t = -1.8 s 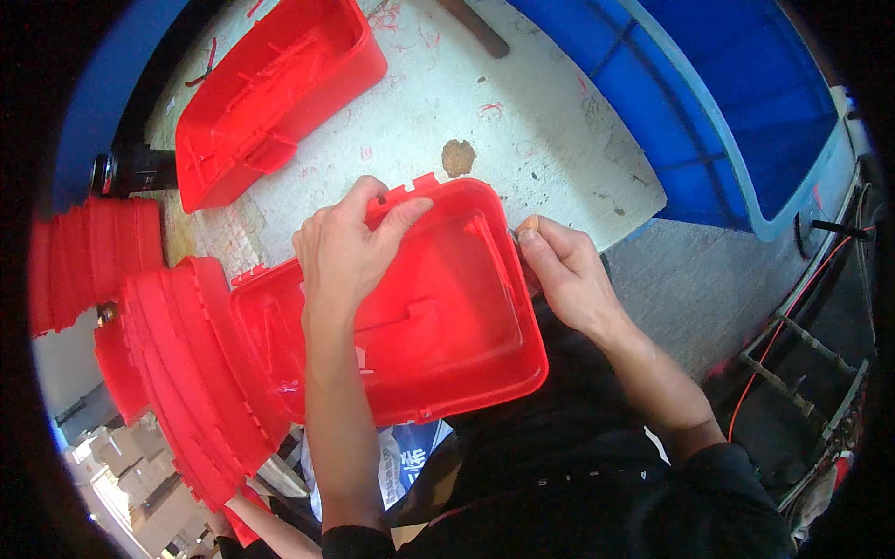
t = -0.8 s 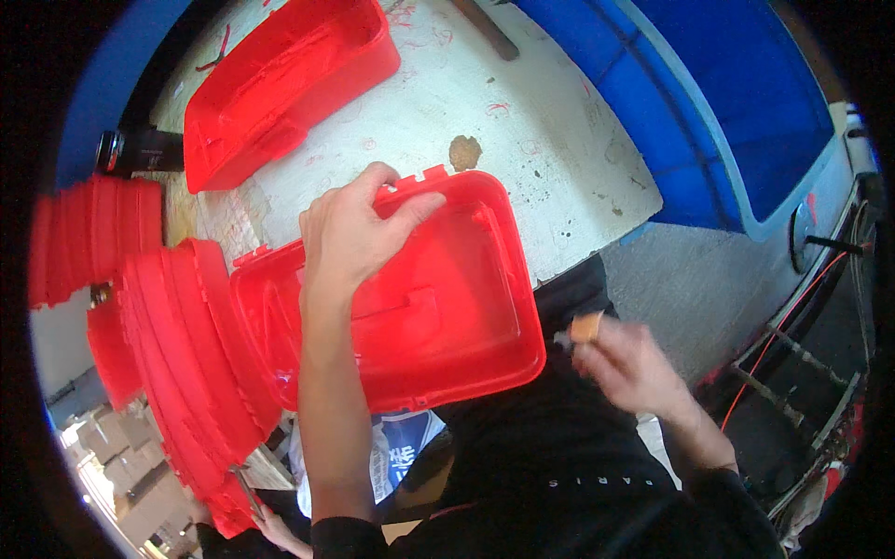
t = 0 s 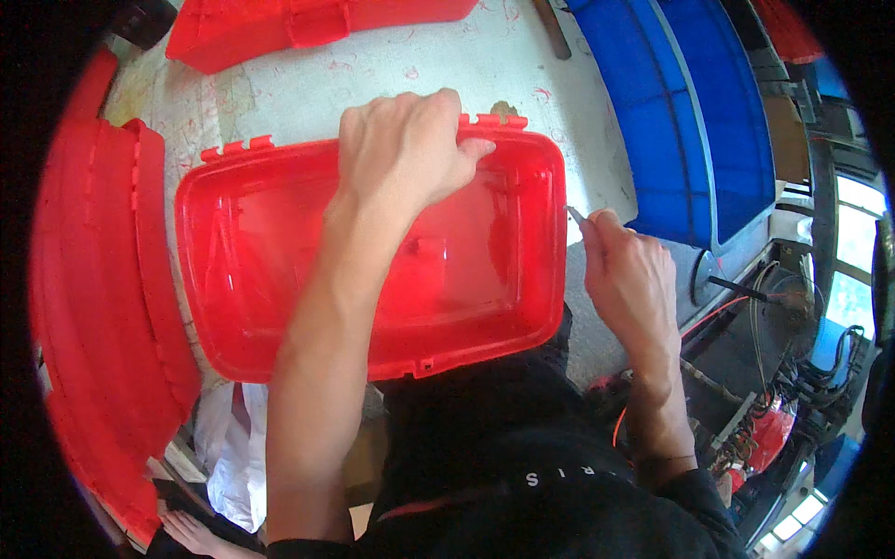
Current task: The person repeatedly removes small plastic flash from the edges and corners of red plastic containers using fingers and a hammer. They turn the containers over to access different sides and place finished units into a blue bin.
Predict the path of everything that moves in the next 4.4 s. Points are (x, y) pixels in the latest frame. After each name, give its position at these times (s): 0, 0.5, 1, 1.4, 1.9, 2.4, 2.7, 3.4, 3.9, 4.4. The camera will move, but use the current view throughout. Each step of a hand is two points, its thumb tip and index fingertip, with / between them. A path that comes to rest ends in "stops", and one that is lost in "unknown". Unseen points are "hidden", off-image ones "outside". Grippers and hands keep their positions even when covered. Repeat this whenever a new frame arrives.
red plastic toolbox lid: (385, 254) (380, 249) (354, 234) (308, 122) (385, 168) (385, 168) (385, 168) (398, 162) (413, 207) (409, 290)
yellow trimming knife: (580, 221) (576, 309) (577, 301) (569, 153) hidden hidden hidden (565, 90) stops
red plastic carry handle: hidden hidden hidden hidden hidden hidden hidden (620, 220) (389, 161) (376, 236)
left hand: (478, 142)/(438, 124) (475, 140)/(437, 122) (449, 149)/(411, 116) (260, 118)/outside (334, 397)/(329, 390) (299, 327)/(297, 328) (264, 367)/(259, 365) (272, 125)/(255, 104) (300, 114)/(288, 118) (325, 146)/(311, 140)
right hand: (589, 228)/(599, 237) (584, 314)/(589, 317) (558, 299)/(572, 291) (583, 165)/(596, 135) (623, 126)/(609, 101) (557, 266)/(550, 253) (477, 321)/(467, 306) (621, 215)/(588, 180) (396, 175)/(404, 158) (376, 243)/(376, 219)

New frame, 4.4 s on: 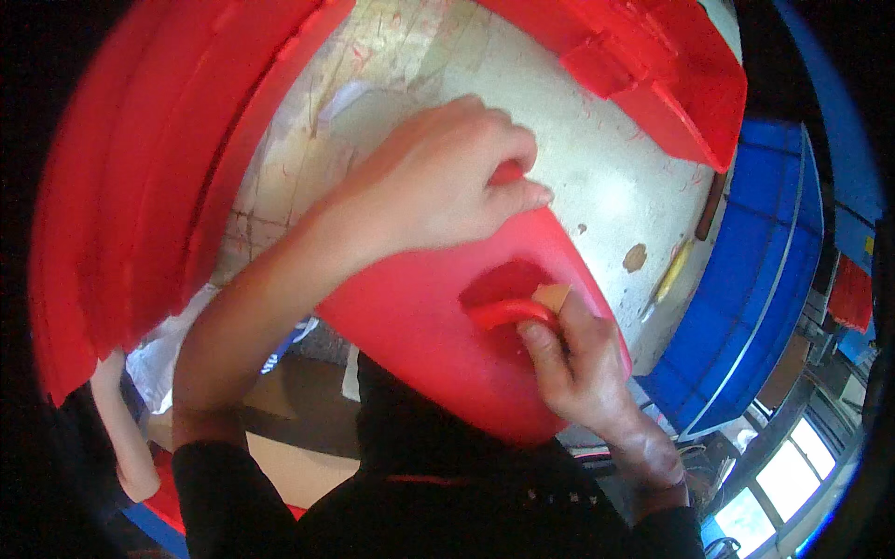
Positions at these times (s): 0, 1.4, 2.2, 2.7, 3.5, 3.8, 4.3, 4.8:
red plastic toolbox lid: (461, 321) (518, 311) (506, 297) (475, 375) (468, 365) (460, 363) (459, 358) outside
yellow trimming knife: (670, 275) (670, 275) (668, 223) (650, 402) (551, 399) (539, 398) (508, 436) (619, 383)
red plastic carry handle: (517, 312) (560, 308) (529, 294) (478, 448) (528, 421) (519, 417) (513, 413) hidden
left hand: (526, 189)/(512, 165) (526, 226)/(533, 195) (578, 254)/(552, 237) (466, 420)/(472, 362) (440, 449)/(443, 372) (421, 454)/(422, 369) (395, 454)/(401, 366) unknown
right hand: (516, 319)/(526, 297) (581, 321)/(624, 290) (681, 219)/(679, 205) (647, 416)/(632, 397) (557, 409)/(555, 409) (546, 409)/(548, 413) (516, 443)/(522, 443) (587, 384)/(620, 370)

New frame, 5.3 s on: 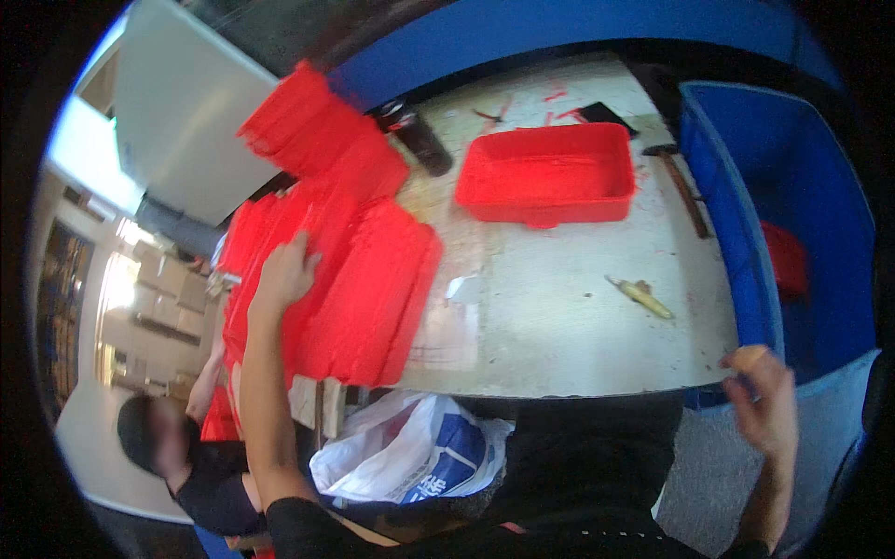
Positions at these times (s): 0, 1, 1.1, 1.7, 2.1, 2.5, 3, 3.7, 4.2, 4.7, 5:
red plastic toolbox lid: (287, 279) (313, 270) stops
red plastic toolbox lid: (785, 261) (759, 215) (792, 156) (560, 334) (548, 359) (576, 348) (570, 338) (577, 339) (548, 358) (566, 388) (568, 381)
small red plastic strip: hidden hidden hidden hidden hidden hidden (528, 160) (711, 354) (671, 335) (575, 285) (581, 288)
left hand: (314, 257)/(302, 240) (565, 376)/(571, 366) (593, 368)/(602, 352) (430, 346)/(438, 322) (447, 354)/(443, 333) (482, 331)/(466, 304) (451, 335)/(448, 319) (633, 276)/(650, 248) (561, 259)/(556, 245) (565, 300)/(561, 283) (568, 294)/(553, 284)
right hand: (728, 379)/(725, 363) (766, 251)/(771, 207) (800, 201)/(811, 158) (600, 374)/(613, 325) (663, 312)/(663, 287) (607, 184)/(597, 179) (543, 170)/(541, 171) (717, 341)/(700, 341) (683, 332)/(663, 312) (597, 295)/(593, 283) (600, 294)/(602, 282)

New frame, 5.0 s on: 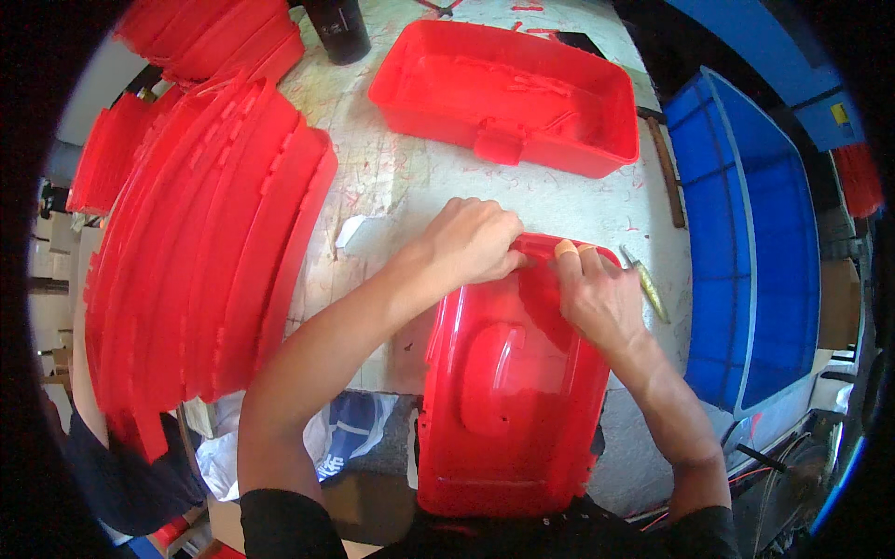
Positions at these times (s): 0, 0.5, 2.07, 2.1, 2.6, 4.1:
red plastic toolbox lid: (513, 377) (520, 374) (530, 388) (530, 387) (533, 384) (545, 382)
left hand: (519, 261)/(496, 242) (516, 248)/(501, 234) (519, 260)/(514, 250) (520, 261)/(514, 250) (519, 257)/(514, 249) (518, 255)/(566, 249)
right hand: (565, 271)/(569, 256) (544, 253)/(540, 274) (555, 260)/(545, 279) (555, 261)/(543, 279) (553, 257)/(537, 272) (561, 244)/(548, 256)

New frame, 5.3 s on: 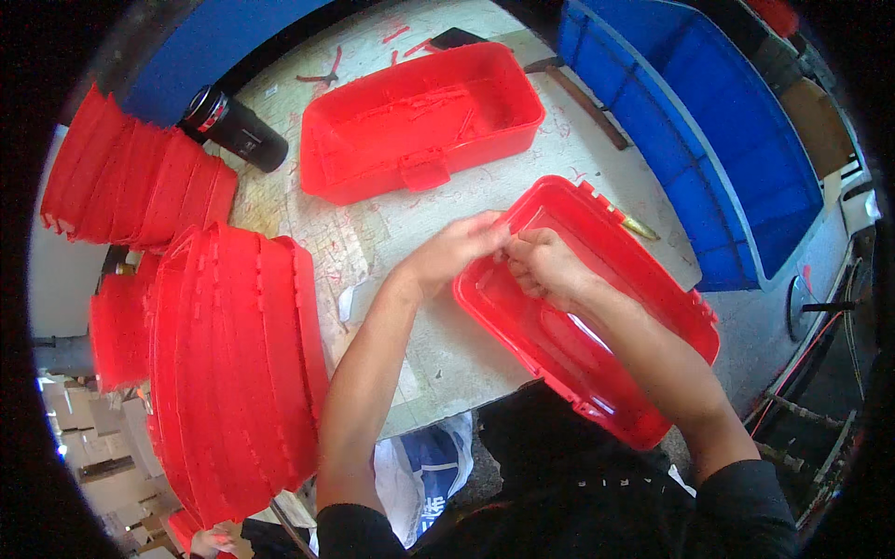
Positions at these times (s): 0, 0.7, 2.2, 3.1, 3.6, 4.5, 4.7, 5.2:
red plastic toolbox lid: (587, 310) (580, 312) (587, 314) (602, 329) (514, 311) (497, 313) (494, 293) (502, 369)
small red plastic strip: hidden hidden hidden hidden hidden (597, 252) (643, 282) (521, 249)
left hand: (505, 234)/(520, 225) (493, 201)/(523, 199) (492, 235)/(505, 219) (523, 248)/(496, 243) (397, 334)/(369, 311) (586, 217)/(586, 206) (562, 193)/(578, 166) (480, 245)/(473, 223)
right hand: (505, 242)/(498, 260) (488, 286)/(501, 287) (481, 290)/(480, 317) (565, 181)/(559, 160) (457, 119)/(444, 118) (610, 270)/(599, 264) (656, 284)/(647, 290) (547, 260)/(556, 247)

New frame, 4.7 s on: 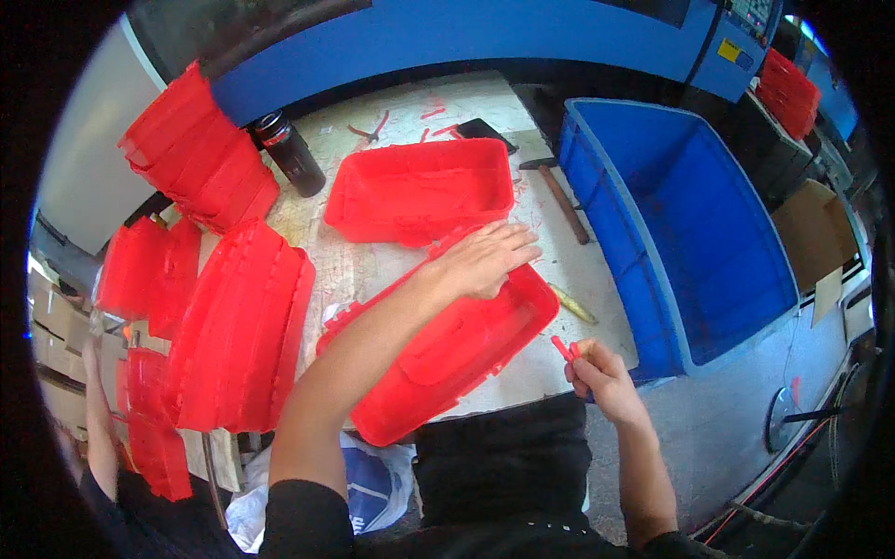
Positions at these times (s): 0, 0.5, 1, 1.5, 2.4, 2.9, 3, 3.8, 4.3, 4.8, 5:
red plastic toolbox lid: (441, 335) (433, 399) (458, 402) (455, 395) (466, 402) (493, 366) (488, 368) (464, 404) stops
small red plastic strip: (565, 351) (467, 304) (475, 308) (467, 301) hidden hidden hidden hidden hidden hidden hidden
left hand: (513, 270)/(530, 249) (444, 299)/(444, 282) (462, 318)/(446, 305) (453, 306)/(444, 296) (458, 305)/(455, 299) (489, 295)/(488, 280) (489, 298)/(489, 282) (450, 307)/(446, 303) (447, 310)/(446, 306) (461, 306)/(456, 299) (458, 305)/(452, 288)
right hand: (576, 355)/(568, 359) (484, 317)/(495, 309) (498, 318)/(498, 315) (482, 311)/(490, 309) (487, 309)/(489, 307) (513, 273)/(515, 277) (515, 281)/(512, 288) (470, 303)/(470, 317) (466, 296)/(469, 312) (481, 305)/(488, 273) (496, 297)/(494, 281)

